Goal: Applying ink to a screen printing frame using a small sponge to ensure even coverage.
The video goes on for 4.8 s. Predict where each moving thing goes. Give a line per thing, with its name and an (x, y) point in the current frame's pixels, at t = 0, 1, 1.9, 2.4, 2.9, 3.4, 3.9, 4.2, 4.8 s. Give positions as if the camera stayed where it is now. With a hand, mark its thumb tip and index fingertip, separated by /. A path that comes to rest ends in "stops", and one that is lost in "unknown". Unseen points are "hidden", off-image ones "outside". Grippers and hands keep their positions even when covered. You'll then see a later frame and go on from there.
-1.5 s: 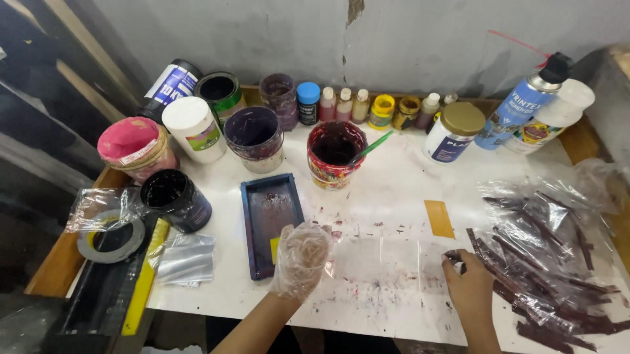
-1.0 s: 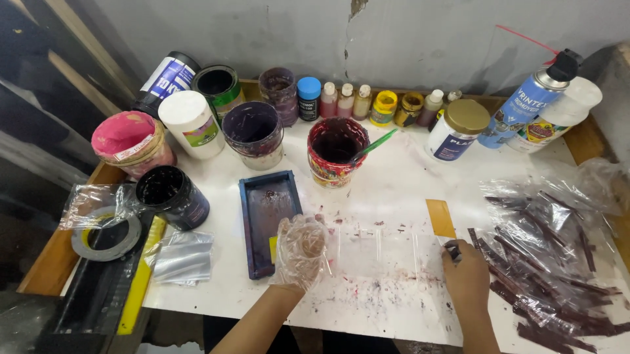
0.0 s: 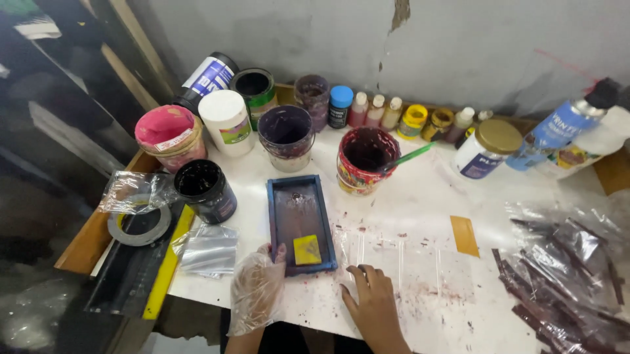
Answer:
blue screen printing frame: (301, 225) (278, 238) (275, 244) (273, 244) (276, 247) (271, 247) (260, 255) (268, 259) (301, 261)
left hand: (285, 245)/(269, 245) (251, 263)/(241, 265) (248, 267)/(236, 268) (243, 269)/(234, 271) (249, 270)/(236, 272) (243, 272)/(231, 274) (227, 282)/(218, 279) (236, 283)/(226, 283) (272, 282)/(259, 279)
right hand: (343, 288)/(350, 268) (326, 307)/(320, 284) (333, 299)/(313, 287) (412, 272)/(421, 251) (456, 279)/(458, 259) (377, 281)/(379, 258) (318, 262)/(327, 238) (335, 261)/(342, 233) (461, 286)/(464, 270)

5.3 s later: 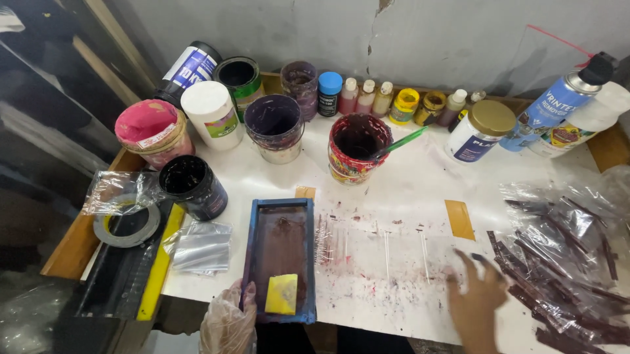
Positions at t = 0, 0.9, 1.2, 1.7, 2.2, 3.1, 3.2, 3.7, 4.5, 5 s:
blue screen printing frame: (281, 259) (294, 258) (314, 250) (320, 244) (320, 249) (318, 241) stops
small yellow sponge squeegee: (282, 294) (282, 294) (282, 294) (282, 294) (282, 294) (282, 294) (282, 294) (282, 294) (272, 222) (251, 206)
left hand: (252, 283)/(239, 281) (265, 283)/(255, 276) (286, 273)/(275, 265) (292, 286)/(294, 263) (292, 265)/(282, 262) (289, 256)/(280, 254) (287, 257)/(275, 246) stops
right hand: (446, 271)/(453, 249) (412, 301)/(424, 285) (422, 295)/(439, 281) (419, 296)/(433, 281) (417, 295)/(429, 280) (379, 295)/(381, 276) (350, 298)/(358, 276) (332, 291)/(342, 266) (329, 285)/(330, 267) (323, 273)/(316, 257)

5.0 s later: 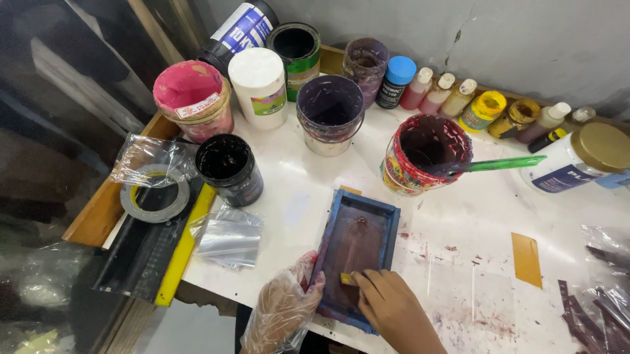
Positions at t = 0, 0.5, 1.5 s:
small yellow sponge squeegee: (349, 279) (394, 275) (381, 284)
left hand: (321, 274)/(314, 252) (325, 268)/(316, 247) (315, 279)/(305, 263)
right hand: (360, 295)/(356, 275) (403, 282)/(405, 272) (389, 293)/(392, 280)

